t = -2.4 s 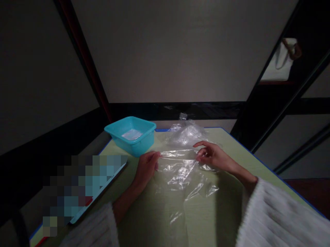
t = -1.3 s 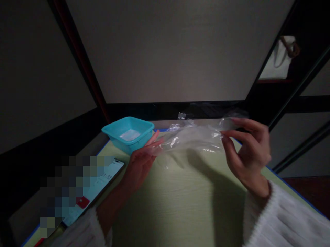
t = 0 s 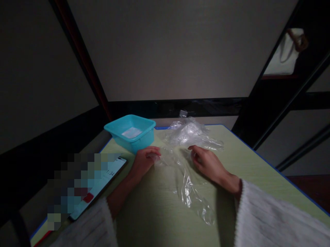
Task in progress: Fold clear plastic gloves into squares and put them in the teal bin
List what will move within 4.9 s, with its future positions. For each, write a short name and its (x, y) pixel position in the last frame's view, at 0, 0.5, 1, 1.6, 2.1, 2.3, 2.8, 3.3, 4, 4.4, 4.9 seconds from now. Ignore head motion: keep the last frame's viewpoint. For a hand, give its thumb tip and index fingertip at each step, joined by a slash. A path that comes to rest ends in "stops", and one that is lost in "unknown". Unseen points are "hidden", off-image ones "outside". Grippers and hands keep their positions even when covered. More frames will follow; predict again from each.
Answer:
clear plastic glove: (181, 177) (183, 172) (190, 192) (191, 187) (181, 167) (179, 165) (182, 147) (180, 153) (184, 163) (181, 180) (186, 179)
left hand: (160, 157)/(160, 156) (160, 152)/(158, 153) (169, 165)/(169, 171) (172, 165)/(167, 153) (159, 153)/(156, 147) (156, 152)/(154, 150) (157, 146)/(155, 149) (154, 159)/(154, 161) (158, 174)/(161, 179) (170, 184)/(167, 189) (173, 182)/(178, 177)
right hand: (196, 158)/(187, 152) (214, 151)/(203, 145) (191, 165)/(178, 149) (184, 174)/(190, 173) (193, 155)/(200, 159) (195, 151)/(197, 153) (207, 140)/(207, 142) (205, 149)/(200, 155) (217, 150)/(204, 146) (200, 160)/(190, 164) (207, 147)/(201, 153)

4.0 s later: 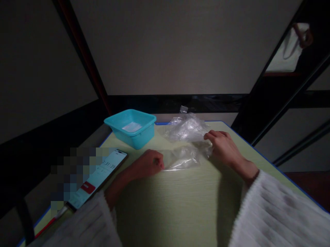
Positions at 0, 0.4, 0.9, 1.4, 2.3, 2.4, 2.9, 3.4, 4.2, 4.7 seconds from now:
clear plastic glove: (185, 157) (182, 172) (187, 172) (191, 169) (182, 167) (182, 167) (193, 176) (194, 180) (193, 183) (192, 183)
left hand: (158, 167)/(161, 172) (171, 176)/(168, 181) (173, 175)/(179, 170) (179, 190)/(181, 162) (169, 180)/(170, 154) (168, 180)/(170, 154) (182, 190)/(187, 169) (182, 197)/(188, 172) (179, 184)/(183, 163) unknown
right hand: (217, 145)/(204, 141) (200, 153)/(191, 158) (208, 141)/(202, 147) (209, 140)/(206, 142) (205, 189)/(213, 197) (210, 198)/(220, 204) (208, 156)/(208, 162) (203, 153)/(197, 151) (205, 149)/(197, 143) (200, 150)/(192, 146)

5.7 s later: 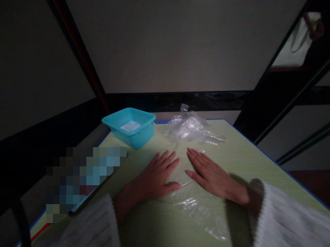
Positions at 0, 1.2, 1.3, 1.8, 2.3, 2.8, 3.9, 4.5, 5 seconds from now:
clear plastic glove: (187, 187) (195, 187) (195, 187) (190, 183) (188, 183) (204, 191) (187, 183) stops
left hand: (179, 187)/(180, 161) (194, 187)/(191, 162) (188, 184)/(187, 160) (170, 172)/(172, 153) (171, 172)/(172, 153) (203, 197)/(205, 171) (171, 166)/(170, 152) (167, 163)/(165, 149) (169, 165)/(164, 149)
right hand: (186, 174)/(186, 154) (198, 169)/(194, 152) (198, 169)/(194, 152) (200, 165)/(196, 150) (221, 219)/(210, 230) (224, 216)/(217, 235) (221, 217)/(222, 235) (220, 216)/(224, 240) (221, 219)/(223, 239)

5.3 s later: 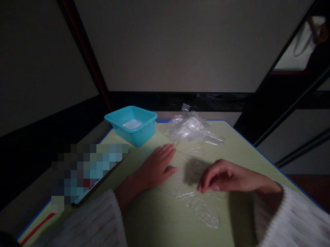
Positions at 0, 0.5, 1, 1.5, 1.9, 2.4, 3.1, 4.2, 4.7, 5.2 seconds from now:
clear plastic glove: (187, 180) (189, 181) (190, 182) (189, 183) (191, 188) (187, 185) (184, 186) (182, 184) (181, 189) (179, 187)
left hand: (174, 168)/(174, 150) (181, 181)/(184, 161) (181, 184)/(184, 162) (181, 185)/(184, 163) (180, 193)/(184, 167) (176, 166)/(175, 150) (180, 162)/(178, 147) (163, 156)/(161, 143) (175, 168)/(173, 151) (167, 166)/(168, 151)
right hand: (216, 198)/(208, 203) (202, 161)/(194, 155) (204, 159)/(195, 153) (206, 157)/(198, 151) (207, 156)/(200, 151) (189, 151)/(182, 143) (181, 154)/(176, 144) (183, 154)/(177, 143) (175, 184)/(174, 151) (176, 183)/(173, 152)

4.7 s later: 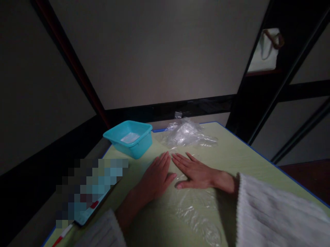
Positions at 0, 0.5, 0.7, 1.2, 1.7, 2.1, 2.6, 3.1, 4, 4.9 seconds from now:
clear plastic glove: (181, 195) (180, 194) (182, 194) (184, 192) (184, 189) (183, 187) (182, 188) (182, 188) (182, 190) (185, 189)
left hand: (174, 175)/(171, 158) (167, 174)/(167, 159) (160, 172)/(160, 158) (163, 172)/(160, 156) (169, 181)/(169, 164) (170, 181)/(170, 166) (168, 177)/(168, 164) (163, 172)/(164, 163) (163, 172)/(165, 154) (163, 170)/(163, 152)
right hand: (175, 190)/(171, 159) (176, 190)/(171, 160) (176, 190)/(172, 160) (179, 184)/(173, 158) (178, 162)/(176, 152) (180, 157)/(177, 148) (184, 162)/(175, 157) (185, 171)/(180, 174) (186, 177)/(180, 177) (199, 171)/(191, 152)

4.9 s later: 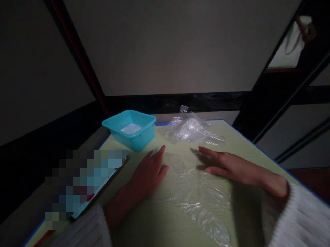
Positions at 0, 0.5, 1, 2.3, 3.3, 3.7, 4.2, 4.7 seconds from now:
clear plastic glove: (189, 187) (188, 186) (187, 187) (186, 186) (194, 182) (195, 180) stops
left hand: (166, 166)/(167, 147) (166, 167)/(165, 148) (165, 166)/(164, 149) (166, 165)/(164, 149) (187, 195)/(193, 184) (189, 207)/(194, 185) (183, 199)/(190, 174) (183, 195)/(188, 169)
right hand: (205, 170)/(197, 149) (212, 175)/(200, 147) (214, 190)/(197, 150) outside/(196, 196) (235, 221)/(224, 230) (209, 185)/(210, 188) (201, 176)/(205, 173) (203, 173)/(202, 168)

